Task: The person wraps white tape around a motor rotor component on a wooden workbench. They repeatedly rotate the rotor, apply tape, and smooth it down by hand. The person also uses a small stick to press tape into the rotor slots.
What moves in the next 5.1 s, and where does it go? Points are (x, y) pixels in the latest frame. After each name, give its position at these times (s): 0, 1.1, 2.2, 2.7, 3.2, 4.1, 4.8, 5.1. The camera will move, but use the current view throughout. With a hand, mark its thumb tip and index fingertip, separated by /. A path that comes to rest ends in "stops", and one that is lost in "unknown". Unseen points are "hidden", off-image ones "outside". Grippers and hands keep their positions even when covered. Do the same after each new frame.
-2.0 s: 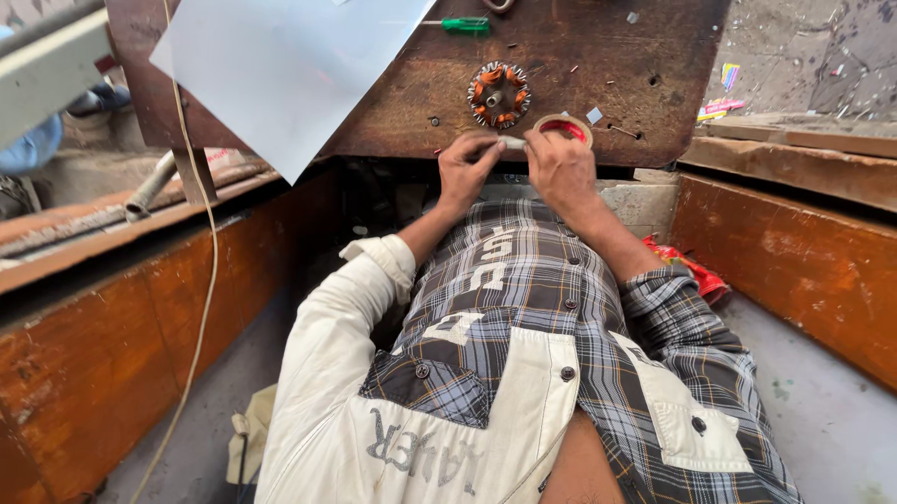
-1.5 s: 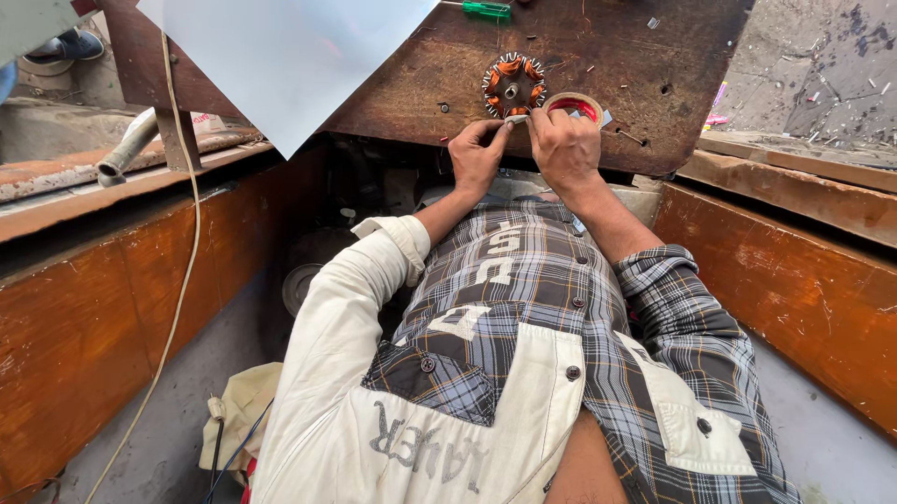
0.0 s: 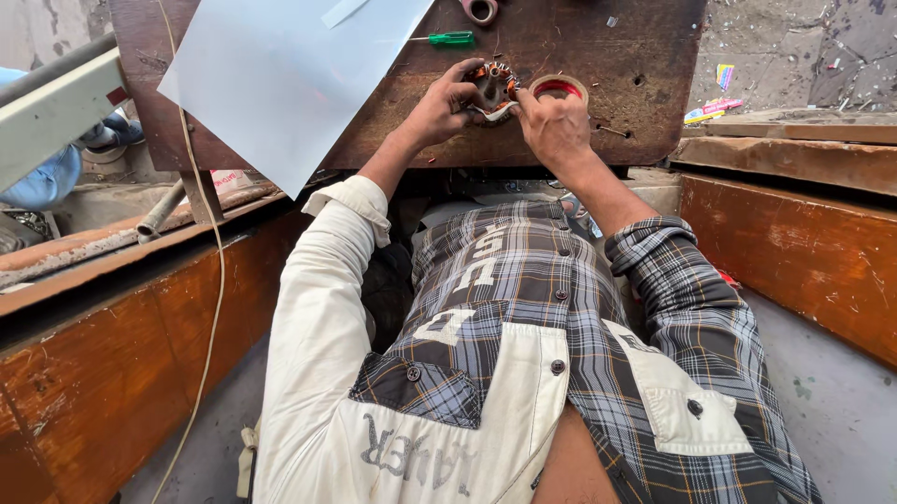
roll of white tape with red core: (558, 95) (547, 116) (538, 134) (545, 130) (553, 126) (563, 109) (561, 94) (561, 100)
left hand: (480, 123)/(484, 109) (481, 124)/(486, 112) (482, 128)/(487, 119) (469, 126)/(475, 115) (495, 123)/(493, 102) (493, 119)/(502, 101) (494, 124)/(498, 103) (503, 112)/(495, 103)
right hand: (512, 110)/(520, 100) (510, 132)/(512, 102) (511, 144)/(518, 123) (510, 133)/(500, 77) (519, 138)/(527, 114) (521, 116)/(527, 105) (513, 102)/(524, 105) (515, 104)/(528, 109)

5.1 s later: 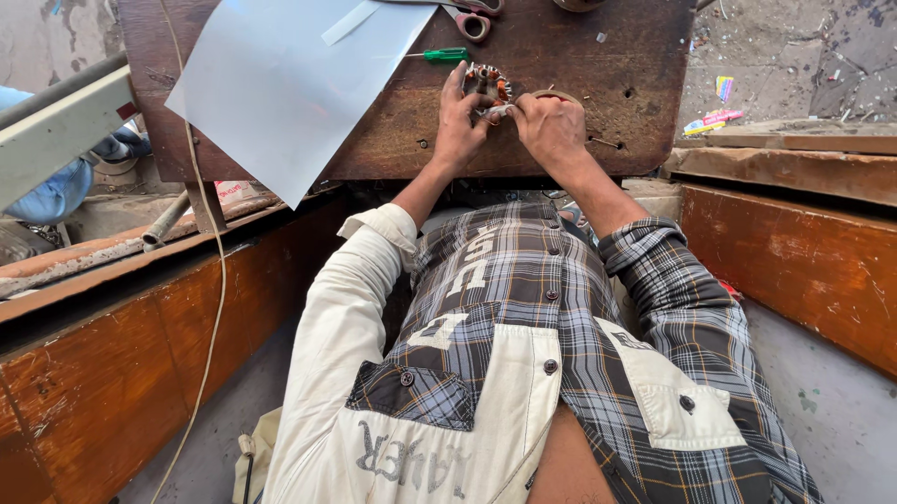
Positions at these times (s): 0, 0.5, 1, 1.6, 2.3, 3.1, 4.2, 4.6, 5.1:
copper-wound motor rotor: (485, 92) (489, 93) (486, 91) (483, 74) (489, 87) (489, 91) (496, 87) stops
roll of white tape with red core: (554, 102) (523, 130) (527, 132) (516, 142) (527, 126) (552, 80) (566, 94) (568, 100) (558, 87)
left hand: (499, 116)/(492, 107) (483, 118)/(486, 111) (481, 119)/(482, 112) (495, 120)/(482, 87) (492, 115)/(489, 105) (487, 120)/(483, 112) (493, 124)/(501, 97) (505, 114)/(502, 99) (506, 115)/(502, 99)
right hand: (510, 107)/(522, 111) (504, 128)/(520, 105) (532, 69)/(529, 75) (449, 116)/(443, 110) (494, 144)/(520, 86) (514, 98)/(521, 99) (512, 114)/(536, 108) (511, 115)/(539, 112) (525, 94)/(534, 90)

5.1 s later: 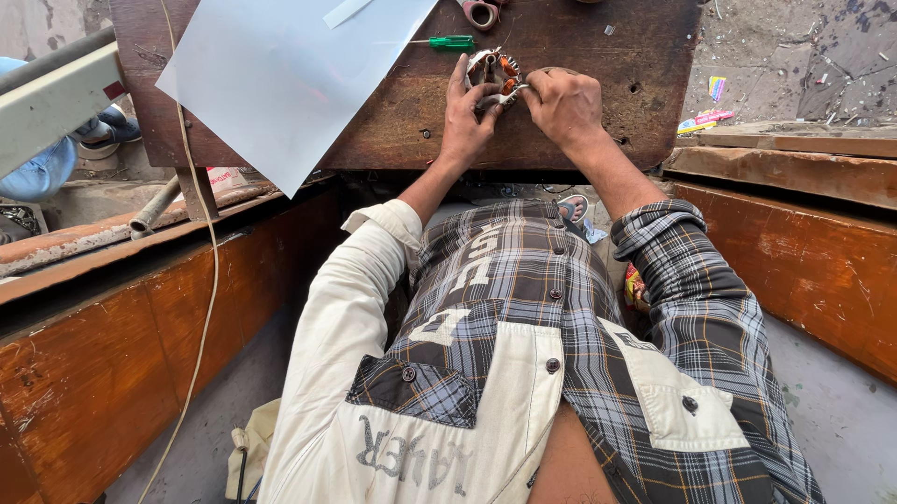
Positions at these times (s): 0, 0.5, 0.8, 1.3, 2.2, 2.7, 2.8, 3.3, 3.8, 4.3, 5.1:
roll of white tape with red core: (556, 83) hidden hidden hidden hidden (565, 99) (567, 94) (562, 84) (560, 84) (566, 104) (551, 92)
left hand: (502, 109)/(498, 92) (495, 109)/(502, 92) (493, 107)/(501, 93) (504, 114)/(500, 85) (497, 99)/(499, 94) (482, 105)/(488, 99) (478, 105)/(486, 100) (478, 105)/(485, 98) (497, 104)/(498, 82) (492, 102)/(499, 95) (514, 104)/(513, 100)
right hand: (522, 89)/(532, 85) (528, 111)/(534, 110) (523, 96)/(534, 95) (516, 96)/(522, 94) (513, 108)/(517, 101) (520, 106)/(534, 102) (517, 99)/(535, 99) (509, 88)/(526, 96) (507, 91)/(525, 98) (521, 108)/(533, 114) (520, 107)/(521, 101)

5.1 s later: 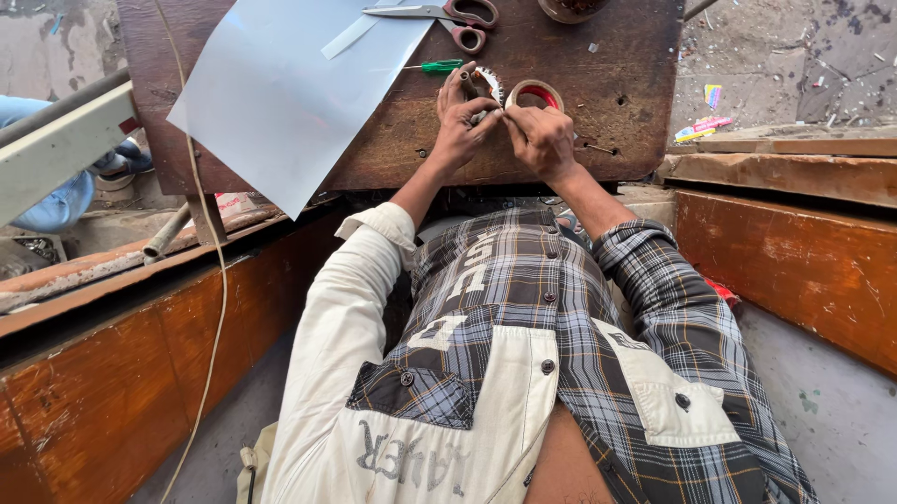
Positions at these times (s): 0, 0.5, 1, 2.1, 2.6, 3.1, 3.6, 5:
copper-wound motor rotor: (479, 94) (481, 95) (482, 94) (486, 92) (484, 89) (482, 90) (480, 90) (456, 124)
roll of white tape with red core: (534, 104) (576, 98) (560, 95) stops
left hand: (502, 117)/(501, 114) (497, 119)/(499, 111) (485, 122)/(500, 108) (491, 122)/(502, 100) (494, 119)/(491, 81) (496, 117)/(490, 91) (491, 114)/(485, 94) (386, 113)/(455, 87)
right hand: (506, 119)/(506, 114) (535, 114)/(549, 88) (524, 100)/(514, 91) (508, 112)/(508, 97) (505, 106)/(512, 98) (505, 111)/(507, 108) (507, 100)/(513, 97) (477, 97)/(482, 74)

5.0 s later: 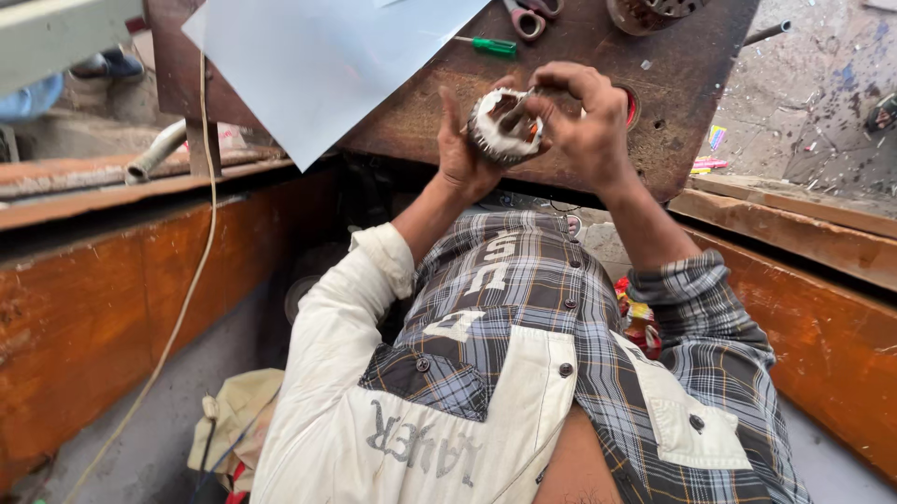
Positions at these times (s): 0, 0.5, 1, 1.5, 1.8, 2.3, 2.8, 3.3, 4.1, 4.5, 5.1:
copper-wound motor rotor: (506, 125) (526, 134) (535, 146) (528, 138) (530, 148) (525, 148) (561, 130) (561, 149) (567, 150) (563, 188) (547, 181)
left hand: (436, 96)/(508, 86) (475, 88)/(537, 89) (473, 79)/(566, 87) (478, 86)/(559, 83) (482, 106)/(554, 88) (487, 117)/(540, 87) (492, 123)/(568, 60) (531, 115)/(598, 85) (536, 127)/(600, 69) (532, 106)/(605, 129) (548, 112)/(602, 148)
right hand: (539, 103)/(550, 81) (545, 176)/(538, 152) (565, 192)/(567, 169) (545, 185)/(539, 166) (529, 211)/(557, 183) (622, 143)/(626, 147) (566, 218)/(594, 200) (532, 212)/(566, 166) (571, 186)/(576, 168) (607, 209)/(614, 195) (562, 224)/(554, 213)

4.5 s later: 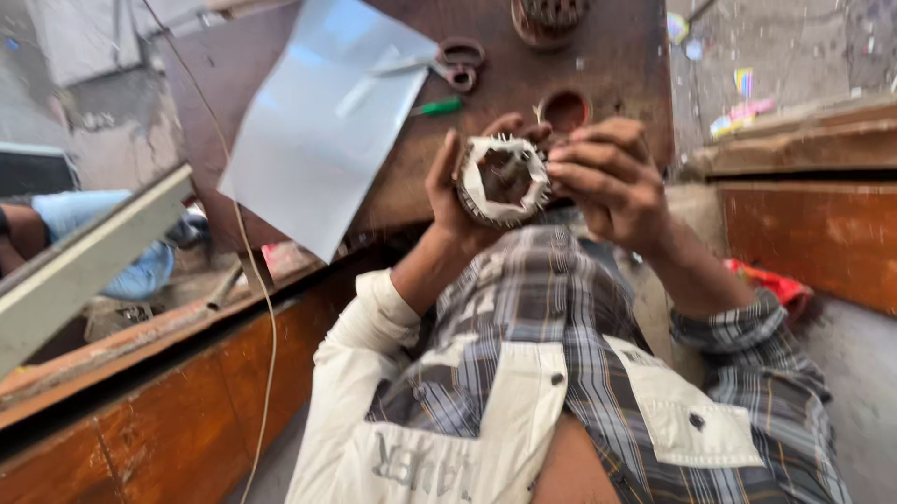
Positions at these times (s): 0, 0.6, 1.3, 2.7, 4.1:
copper-wound motor rotor: (503, 179) (495, 179) (491, 154) (509, 151) (487, 132)
left hand: (448, 123)/(521, 115) (466, 122)/(529, 133) (451, 118)/(498, 108) (455, 150)/(494, 94) (490, 136)/(458, 89)
right hand: (553, 183)/(549, 169) (532, 212)/(514, 204) (511, 183)/(505, 166) (544, 175)/(537, 172) (532, 175)/(531, 178)

